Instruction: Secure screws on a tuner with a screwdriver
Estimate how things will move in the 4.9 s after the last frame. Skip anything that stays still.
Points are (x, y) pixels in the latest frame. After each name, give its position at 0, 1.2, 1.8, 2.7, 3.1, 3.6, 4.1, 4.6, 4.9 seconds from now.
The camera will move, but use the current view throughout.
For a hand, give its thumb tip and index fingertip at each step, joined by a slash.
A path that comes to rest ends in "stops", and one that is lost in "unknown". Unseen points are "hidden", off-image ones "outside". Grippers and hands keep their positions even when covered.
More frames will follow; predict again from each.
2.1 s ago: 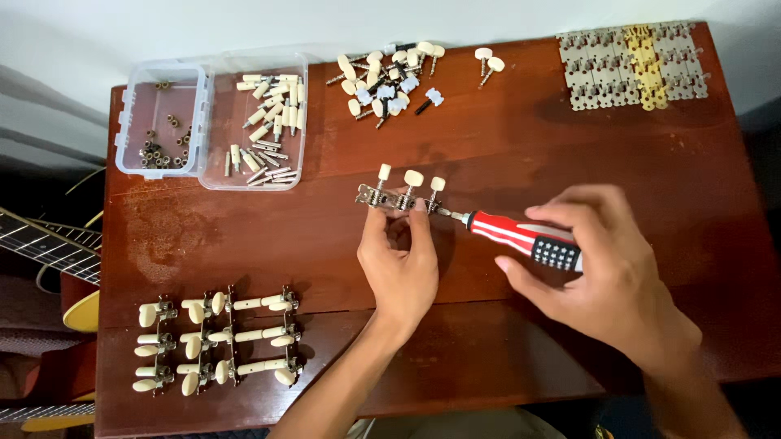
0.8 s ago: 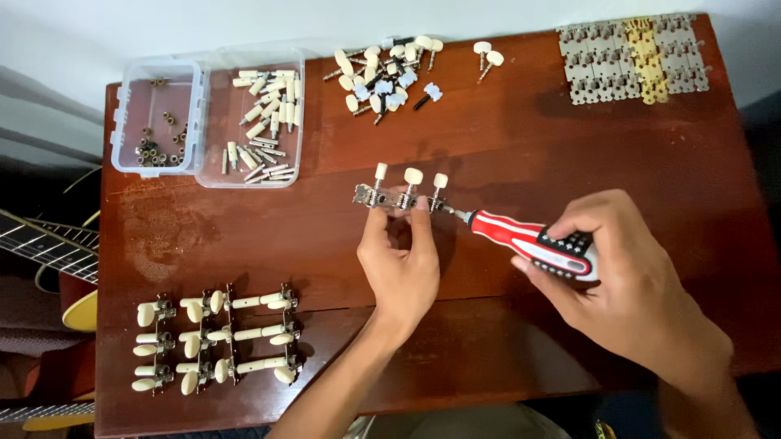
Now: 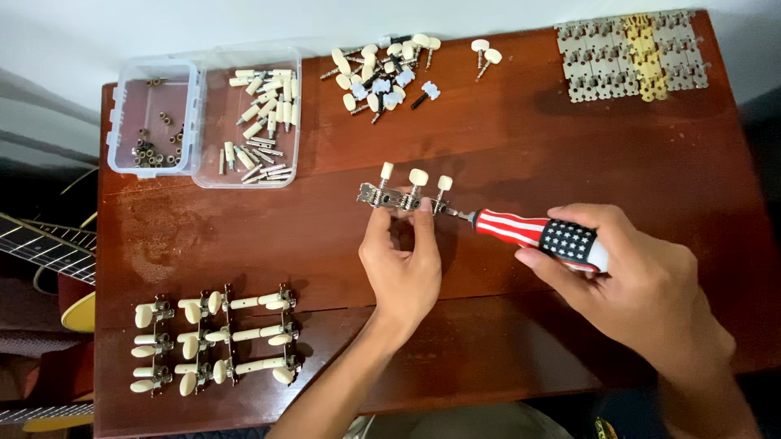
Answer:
stars-and-stripes screwdriver: (531, 233) (517, 237) (530, 228) (528, 233) (527, 232) (526, 230) (523, 232) (523, 234) (514, 237)
left hand: (420, 204)/(421, 201) (419, 203)/(417, 196) (416, 203)/(417, 204) (415, 202)/(416, 203) (414, 203)/(413, 220) (413, 203)/(412, 202) (412, 204)/(411, 221) (411, 203)/(411, 198) (407, 200)/(408, 216)
right hand: (530, 260)/(564, 214) (546, 260)/(543, 264) (540, 280)/(573, 199) (538, 294)/(572, 209) (546, 271)/(562, 210) (550, 262)/(569, 215) (545, 275)/(558, 217) (539, 282)/(554, 212) (526, 278)/(547, 219)

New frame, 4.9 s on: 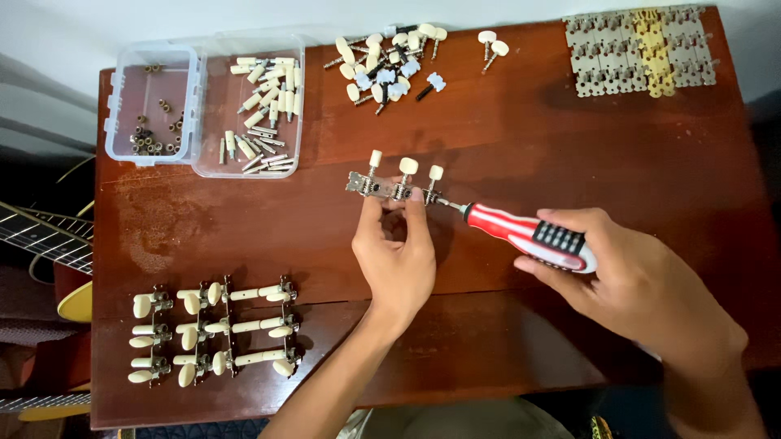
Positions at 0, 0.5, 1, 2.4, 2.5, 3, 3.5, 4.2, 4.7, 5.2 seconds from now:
left hand: (412, 193)/(413, 209) (413, 194)/(414, 190) (411, 192)/(410, 213) (415, 194)/(415, 200) (414, 194)/(416, 206) (417, 195)/(420, 200) (414, 195)/(414, 191) (413, 195)/(414, 192) (417, 195)/(419, 190) (419, 196)/(423, 187)
right hand: (531, 274)/(554, 214) (535, 274)/(560, 216) (528, 273)/(564, 210) (538, 282)/(553, 214) (528, 284)/(543, 216) (540, 271)/(557, 221) (538, 269)/(562, 204) (533, 288)/(565, 219) (534, 290)/(560, 219) (535, 276)/(569, 213)

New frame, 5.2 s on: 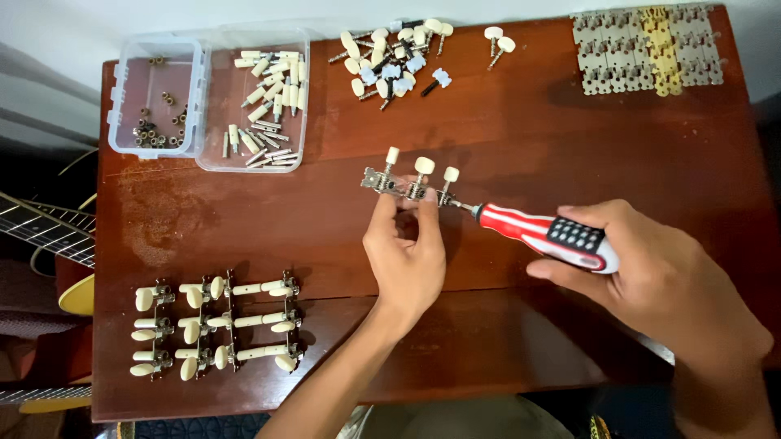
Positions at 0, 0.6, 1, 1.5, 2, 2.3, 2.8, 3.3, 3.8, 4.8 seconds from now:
stars-and-stripes screwdriver: (537, 233) (538, 231) (531, 236) (533, 237) (547, 235) (552, 236) (544, 233) (540, 244) (536, 246) (550, 248)
three-peg guitar tuner assembly: (410, 188) (409, 188) (406, 186) (408, 187) (418, 193) (419, 193) (417, 194) (412, 193) (414, 198) (426, 204)
left hand: (425, 192)/(429, 183) (425, 194)/(427, 185) (423, 192)/(425, 185) (424, 193)/(424, 182) (436, 200)/(435, 209) (436, 198)/(434, 195) (434, 200)/(432, 220) (430, 199)/(433, 205) (433, 203)/(433, 217) (443, 214)/(441, 200)
right hand: (541, 273)/(577, 211) (544, 266)/(577, 211) (542, 273)/(565, 218) (541, 266)/(558, 215) (553, 253)/(574, 228) (539, 261)/(573, 207) (539, 241)/(558, 222) (528, 261)/(557, 222) (532, 260)/(550, 239) (525, 268)/(550, 254)

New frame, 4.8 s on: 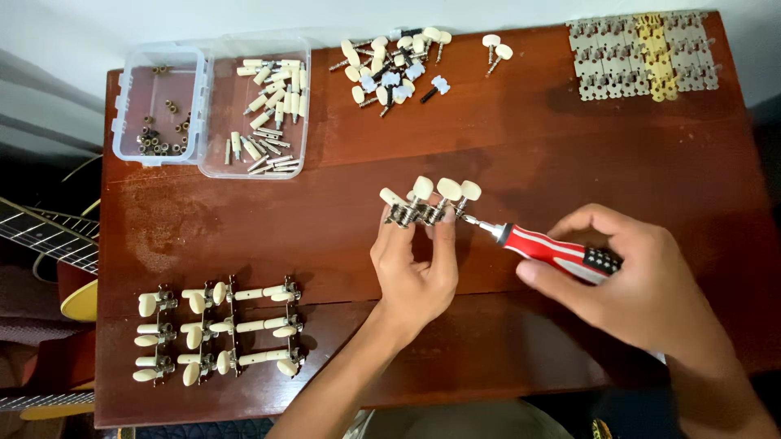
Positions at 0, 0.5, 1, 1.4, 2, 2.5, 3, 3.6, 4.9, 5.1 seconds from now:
stars-and-stripes screwdriver: (549, 251) (536, 255) (519, 248) (509, 251) (503, 253) (518, 264) (523, 264) (532, 266) (511, 232) (509, 231)
left hand: (443, 218)/(441, 204) (444, 211)/(437, 202) (453, 209)/(443, 206) (441, 203)/(433, 216) (437, 206)/(428, 207) (439, 212)/(428, 204) (436, 212)/(411, 190) (439, 213)/(434, 215) (452, 202)/(446, 209) (451, 203)/(447, 191)
right hand: (525, 271)/(549, 257) (530, 252)/(536, 232) (540, 247)/(532, 245) (535, 248)/(525, 246) (518, 257)/(517, 246) (509, 262)/(521, 248) (507, 263)/(522, 239) (508, 266)/(528, 241) (504, 244)/(504, 217) (505, 245)/(503, 216)

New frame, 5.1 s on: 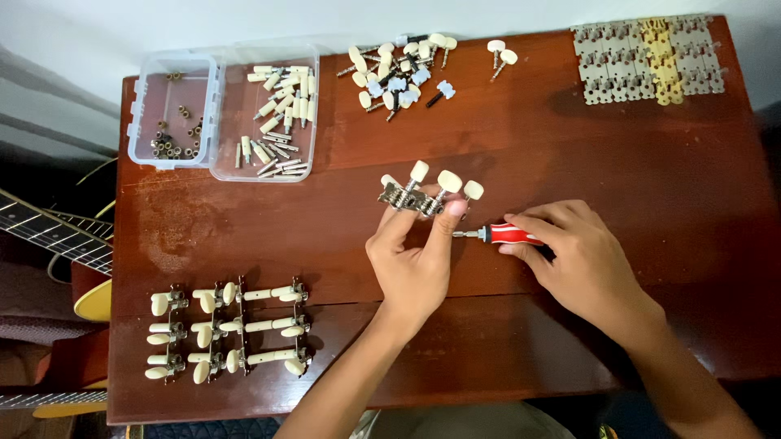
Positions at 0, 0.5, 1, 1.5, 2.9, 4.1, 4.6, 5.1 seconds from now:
stars-and-stripes screwdriver: (512, 233) (522, 233) (495, 233) stops
three-peg guitar tuner assembly: (430, 201) (434, 200) (446, 206) (454, 224) (153, 239) stops
left hand: (455, 205)/(451, 194) (457, 204)/(454, 187) (466, 217)/(465, 205) (449, 253)/(468, 215) (470, 230)/(463, 220) (473, 235)/(463, 246) (474, 246)/(441, 211) (502, 248)/(479, 218)
right hand: (509, 247)/(507, 219) (505, 246)/(515, 208) (492, 218)/(491, 185) (478, 227)/(468, 208) (158, 239)/(178, 234) (286, 194)/(284, 160) (550, 139)/(558, 124) (569, 90)/(580, 81)

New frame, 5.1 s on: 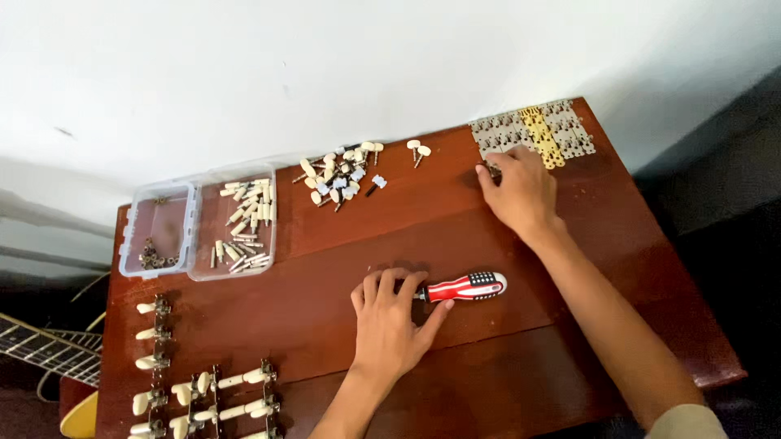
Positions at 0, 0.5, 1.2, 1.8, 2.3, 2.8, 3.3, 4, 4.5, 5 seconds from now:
stars-and-stripes screwdriver: (460, 288) (460, 288) (460, 288) (472, 287) (475, 281) stops
silver tuner base plate: (486, 149) (478, 154) (413, 265) (396, 260) (392, 263) (389, 259) (386, 263) (392, 257) (408, 274) (381, 269)
cream-knobbed tuning peg: (367, 149) (367, 149) (367, 149) (367, 149) (367, 149) (367, 149) (365, 155) (429, 200) (446, 257) (422, 289)
left hand: (447, 302)/(427, 280) (444, 298)/(423, 277) (404, 278)/(401, 264) (386, 270)/(385, 259) (392, 270)/(385, 260) (394, 272)/(391, 258) (399, 272)/(389, 264) (396, 272)/(389, 260) (402, 279)/(405, 269) (396, 276)/(404, 264)
right hand: (479, 168)/(489, 159) (493, 169)/(493, 171) (443, 281)/(436, 236) (470, 300)/(463, 289) (460, 275)/(465, 244) (385, 160)/(366, 147) (393, 146)/(378, 151) (433, 210)/(427, 195) (449, 263)/(436, 255) (419, 297)/(414, 286)

